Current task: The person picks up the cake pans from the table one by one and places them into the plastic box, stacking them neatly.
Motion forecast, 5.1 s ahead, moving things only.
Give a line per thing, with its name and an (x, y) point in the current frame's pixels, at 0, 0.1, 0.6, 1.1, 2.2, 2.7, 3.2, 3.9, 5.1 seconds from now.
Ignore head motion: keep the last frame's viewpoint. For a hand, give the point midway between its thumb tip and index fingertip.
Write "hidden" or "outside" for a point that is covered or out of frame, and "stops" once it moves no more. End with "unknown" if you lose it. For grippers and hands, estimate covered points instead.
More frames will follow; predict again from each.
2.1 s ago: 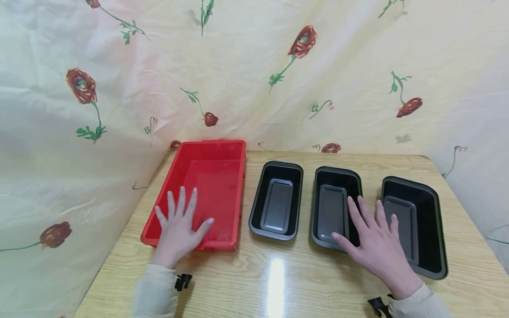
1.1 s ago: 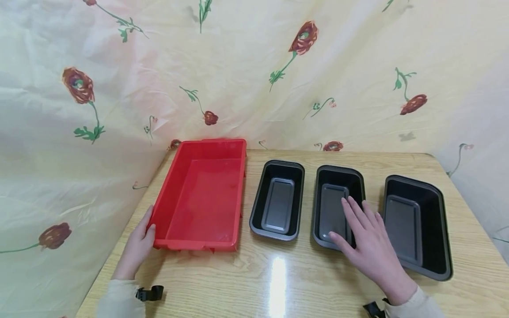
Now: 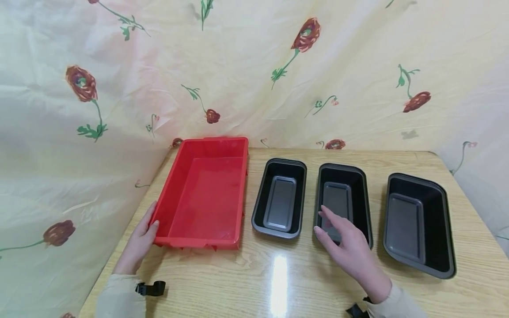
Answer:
small black loaf pan: (280, 198) (280, 198) (280, 198) (280, 198) (280, 198) (278, 198) (277, 196) (274, 188) (253, 182)
right hand: (326, 217) (323, 218) (312, 225) (308, 226) (308, 225) (309, 225) (311, 221) (308, 212) (288, 203)

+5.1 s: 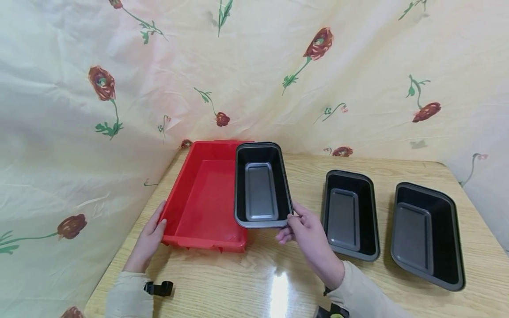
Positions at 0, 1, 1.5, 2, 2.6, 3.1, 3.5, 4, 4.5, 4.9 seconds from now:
small black loaf pan: (262, 185) (242, 179) (228, 179) (218, 181) (214, 183) (214, 186) (210, 191) stops
right hand: (296, 207) (274, 198) (259, 196) (245, 196) (238, 196) (231, 198) (226, 204) (226, 206) (234, 211) (229, 215)

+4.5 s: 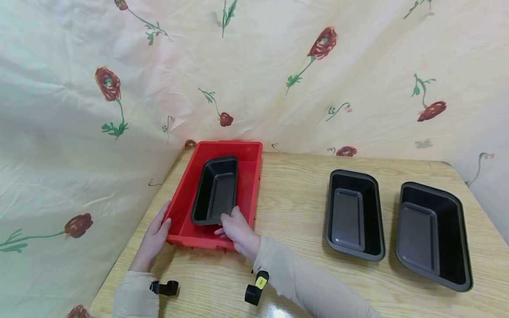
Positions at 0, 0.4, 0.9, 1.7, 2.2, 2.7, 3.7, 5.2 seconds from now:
right hand: (238, 211) (233, 214) (233, 213) (245, 216) (271, 216) (289, 220) (335, 229) (401, 238)

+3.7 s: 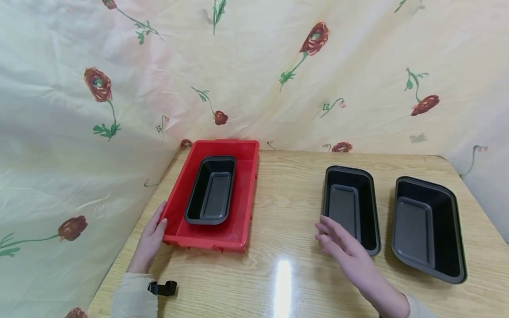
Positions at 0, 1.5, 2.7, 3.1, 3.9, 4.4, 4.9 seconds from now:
right hand: (329, 225) (395, 233) (388, 238) (387, 238) (389, 241) (388, 238) (386, 237)

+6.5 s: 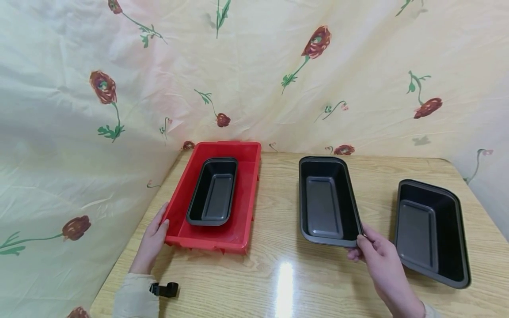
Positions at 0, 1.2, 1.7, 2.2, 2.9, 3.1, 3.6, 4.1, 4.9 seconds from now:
medium black loaf pan: (328, 201) (305, 192) (295, 189) (285, 187) (268, 182) (262, 182) (254, 181) (243, 180) (224, 183)
right hand: (366, 226) (342, 215) (332, 212) (321, 209) (302, 202) (297, 202) (288, 199) (274, 198) (253, 198)

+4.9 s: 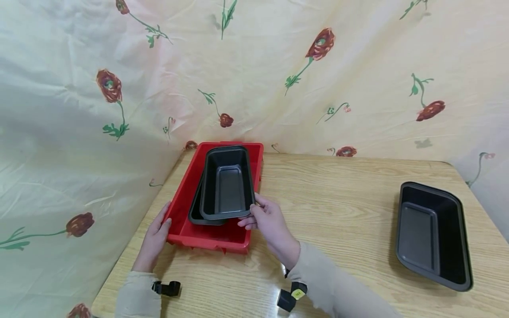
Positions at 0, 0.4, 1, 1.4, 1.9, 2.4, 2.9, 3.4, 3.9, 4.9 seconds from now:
medium black loaf pan: (227, 183) (223, 184) (220, 185) (218, 185) (217, 186) (215, 189) (215, 190) (216, 191) (216, 189) (217, 186)
right hand: (256, 197) (250, 198) (245, 198) (241, 199) (238, 200) (234, 201) (233, 204) (233, 206) (235, 204) (235, 201)

